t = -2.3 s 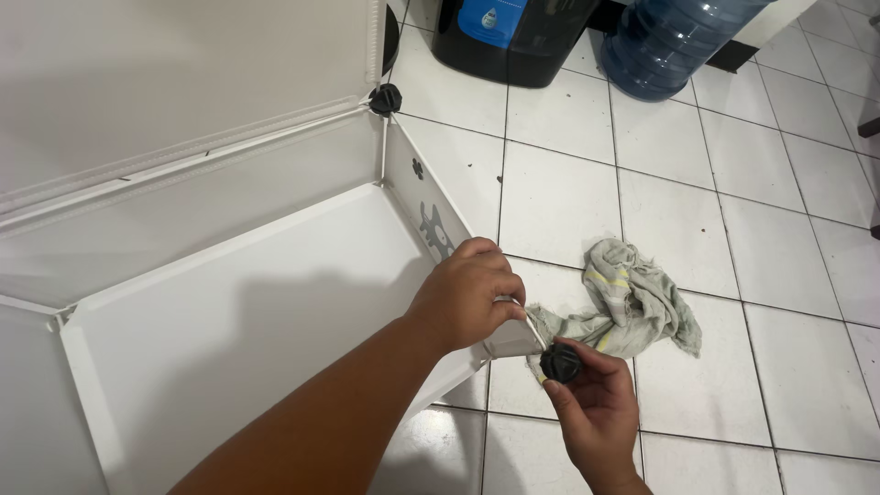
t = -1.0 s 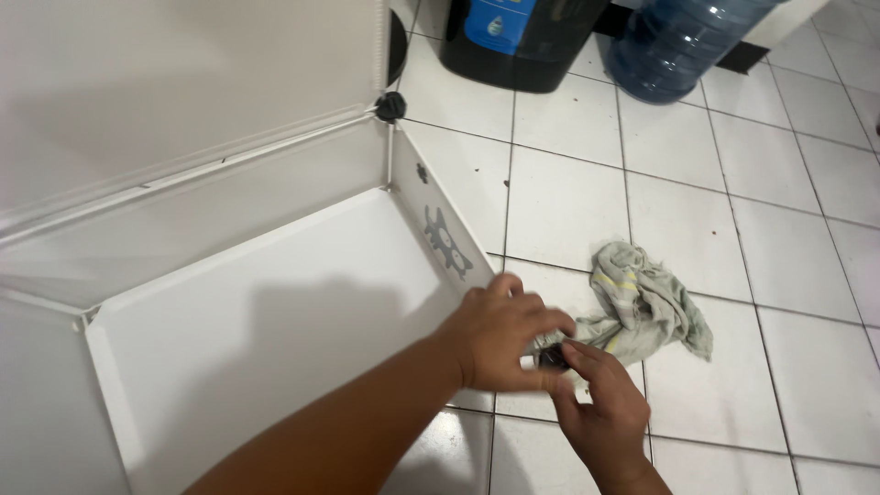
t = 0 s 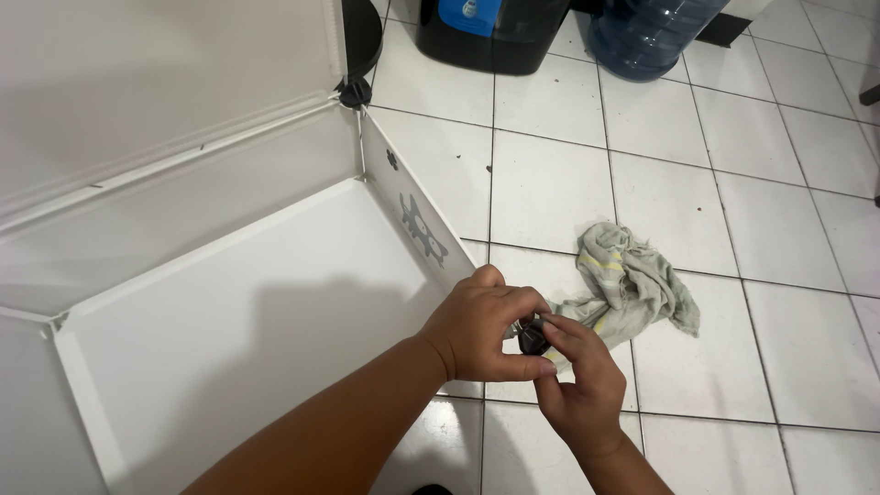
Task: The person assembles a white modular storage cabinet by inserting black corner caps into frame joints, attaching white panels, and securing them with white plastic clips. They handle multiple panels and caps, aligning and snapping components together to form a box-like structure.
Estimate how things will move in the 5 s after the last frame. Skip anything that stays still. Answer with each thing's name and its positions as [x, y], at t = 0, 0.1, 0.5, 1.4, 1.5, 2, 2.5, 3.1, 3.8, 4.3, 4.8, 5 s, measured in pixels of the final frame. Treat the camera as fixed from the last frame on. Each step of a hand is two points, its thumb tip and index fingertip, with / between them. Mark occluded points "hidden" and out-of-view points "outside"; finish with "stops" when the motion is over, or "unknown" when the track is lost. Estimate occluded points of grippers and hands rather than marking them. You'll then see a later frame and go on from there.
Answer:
white modular cabinet frame: [234, 282] [229, 282] [207, 281] [202, 281] [202, 278] [202, 277] [206, 282] [199, 281] [198, 293] [195, 301] [180, 299] [183, 298]
black corner cap: [533, 336] [533, 340] [537, 338] [535, 335] [531, 336] [519, 331] [526, 335] [514, 345] [530, 329] [535, 339] [541, 338] [543, 334]
left hand: [543, 376]/[536, 322] [547, 375]/[541, 321] [556, 371]/[548, 320] [547, 367]/[537, 326] [546, 371]/[521, 335] [535, 359]/[521, 326] [535, 372]/[529, 322] [528, 365]/[508, 327] [506, 346]/[511, 313] [498, 329]/[500, 314] [506, 326]/[500, 315] [507, 328]/[501, 318]
right hand: [539, 356]/[549, 330] [537, 357]/[548, 332] [538, 351]/[554, 332] [671, 305]/[653, 346] [621, 279]/[618, 325] [627, 281]/[620, 330] [592, 280]/[578, 297] [532, 262]/[523, 272] [519, 335]/[523, 306] [524, 350]/[533, 316] [532, 345]/[534, 318] [533, 341]/[540, 318]

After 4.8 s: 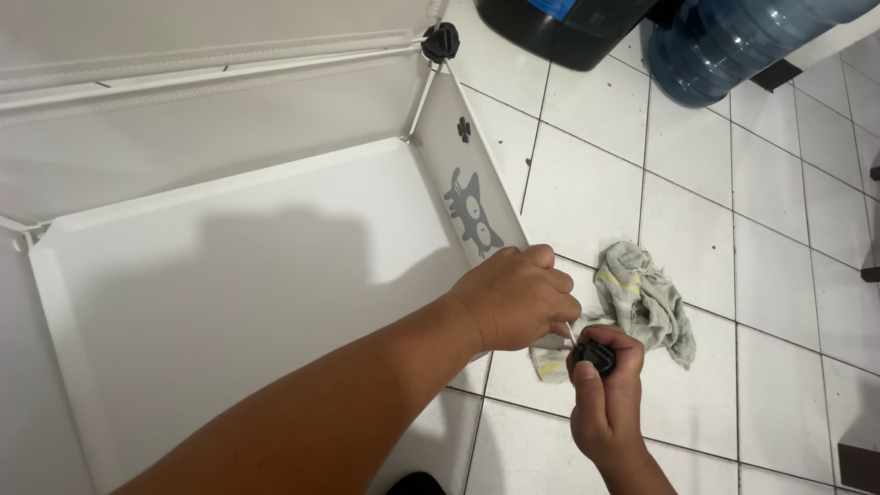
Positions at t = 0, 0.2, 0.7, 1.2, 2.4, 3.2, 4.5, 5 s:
white modular cabinet frame: [241, 224] [244, 225] [271, 229] [267, 219] [275, 267] [263, 268] [332, 226] [332, 226]
black corner cap: [594, 359] [595, 355] [587, 353] hidden [640, 300] [642, 301] hidden hidden
left hand: [567, 339]/[562, 326] [566, 341]/[560, 329] [592, 351]/[584, 316] [670, 317]/[671, 252] [597, 281]/[564, 274] [598, 288]/[568, 276] outside [143, 355]/[148, 342]
right hand: [583, 364]/[591, 337] [584, 360]/[595, 338] [567, 352]/[588, 335] [552, 350]/[557, 324] [634, 316]/[630, 283] [633, 304]/[636, 291] [504, 289]/[510, 258] [412, 322]/[409, 294]

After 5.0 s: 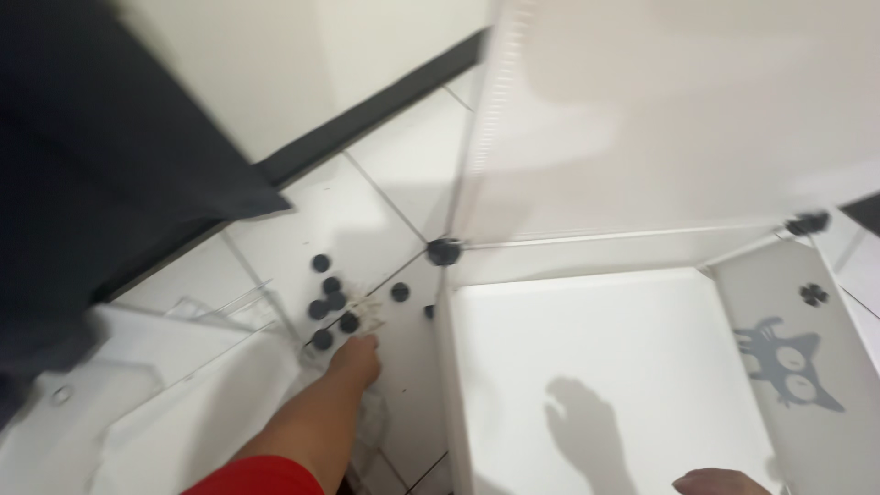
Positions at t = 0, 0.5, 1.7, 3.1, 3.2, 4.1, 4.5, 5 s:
white modular cabinet frame: [584, 309] [552, 312] [766, 328] [730, 303] [724, 306] [671, 292] [592, 287] [581, 267]
black corner cap: hidden [386, 374] outside outside outside outside outside [453, 452]
left hand: [370, 357]/[373, 345] [385, 386]/[378, 367] outside outside outside outside [449, 444]/[452, 430] [449, 398]/[424, 336]
right hand: [672, 462]/[673, 429] [595, 451]/[591, 411] outside outside outside outside [796, 450]/[804, 400] [795, 425]/[794, 372]

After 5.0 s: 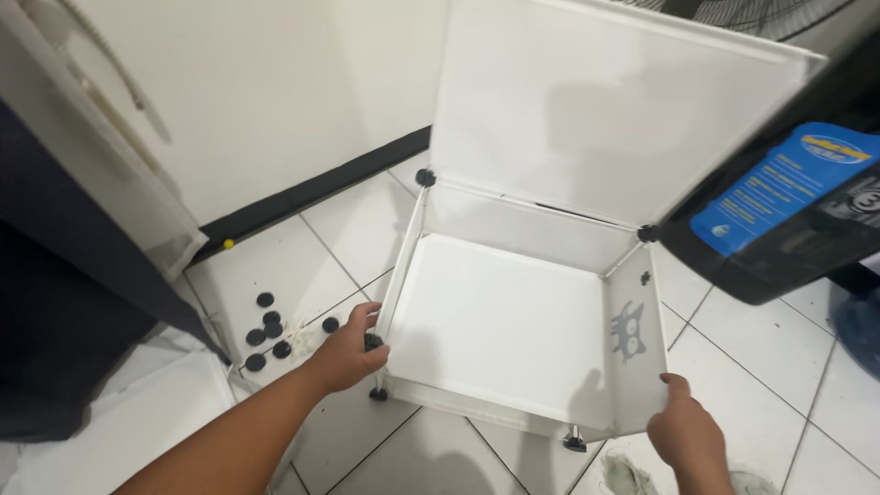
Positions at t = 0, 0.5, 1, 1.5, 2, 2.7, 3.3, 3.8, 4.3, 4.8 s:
white modular cabinet frame: [509, 275] [565, 243] stops
white square panel: [144, 433] [144, 433] [144, 433] outside [74, 417] [621, 220] outside outside outside outside
left hand: [388, 348]/[379, 306] [325, 323]/[327, 312] [96, 493]/[102, 483] outside [203, 458]/[221, 452] [430, 184]/[434, 174] [426, 254]/[431, 235] [611, 269]/[609, 252] [735, 321]/[728, 316] [715, 315]/[727, 317]
right hand: [668, 418]/[673, 378] [622, 360]/[642, 326] [310, 455]/[318, 446] [297, 439]/[309, 429] [364, 379]/[357, 346] [765, 313]/[726, 309] outside outside outside outside

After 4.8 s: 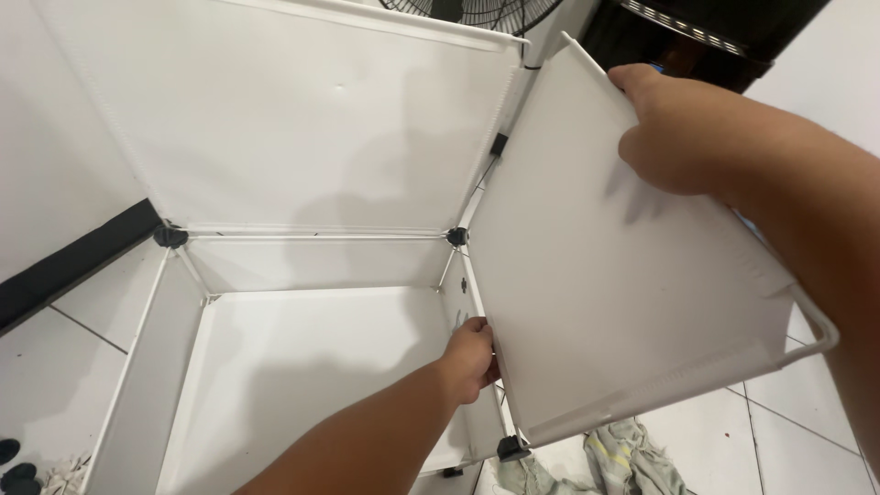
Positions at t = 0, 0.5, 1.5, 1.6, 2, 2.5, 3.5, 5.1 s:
white square panel: [619, 261] [614, 255] [589, 260] [585, 262] [590, 274] [554, 231] [550, 213] [541, 184]
left hand: [487, 327]/[500, 322] [485, 330]/[497, 328] [464, 345]/[477, 351] [463, 346]/[474, 357] [517, 251]/[494, 218] [711, 410]/[756, 289] [695, 372]/[676, 234] [639, 341]/[626, 207]
right hand: [651, 150]/[622, 75] [630, 152]/[598, 86] [584, 167]/[568, 137] [586, 175]/[570, 144] [606, 184]/[590, 145] [614, 101]/[573, 119] [803, 104]/[818, 181] unknown

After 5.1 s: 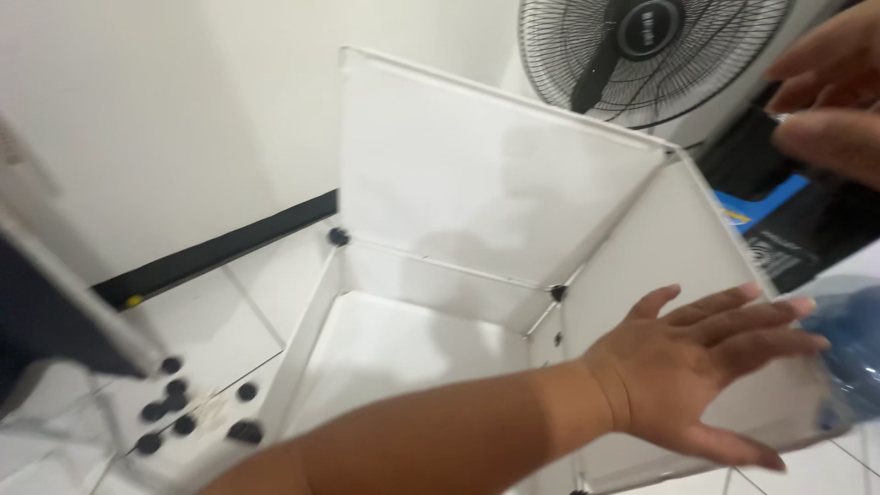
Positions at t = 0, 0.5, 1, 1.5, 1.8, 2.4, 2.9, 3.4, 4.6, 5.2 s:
white square panel: [674, 282] [713, 328] stops
white square panel: hidden outside outside outside outside outside outside [361, 329] [461, 217] [427, 273]
left hand: [761, 474]/[783, 343] [248, 376]/[247, 326] outside outside outside outside [17, 350]/[46, 340] [218, 313]/[210, 208] [284, 178]/[305, 185] [395, 196]/[417, 207]

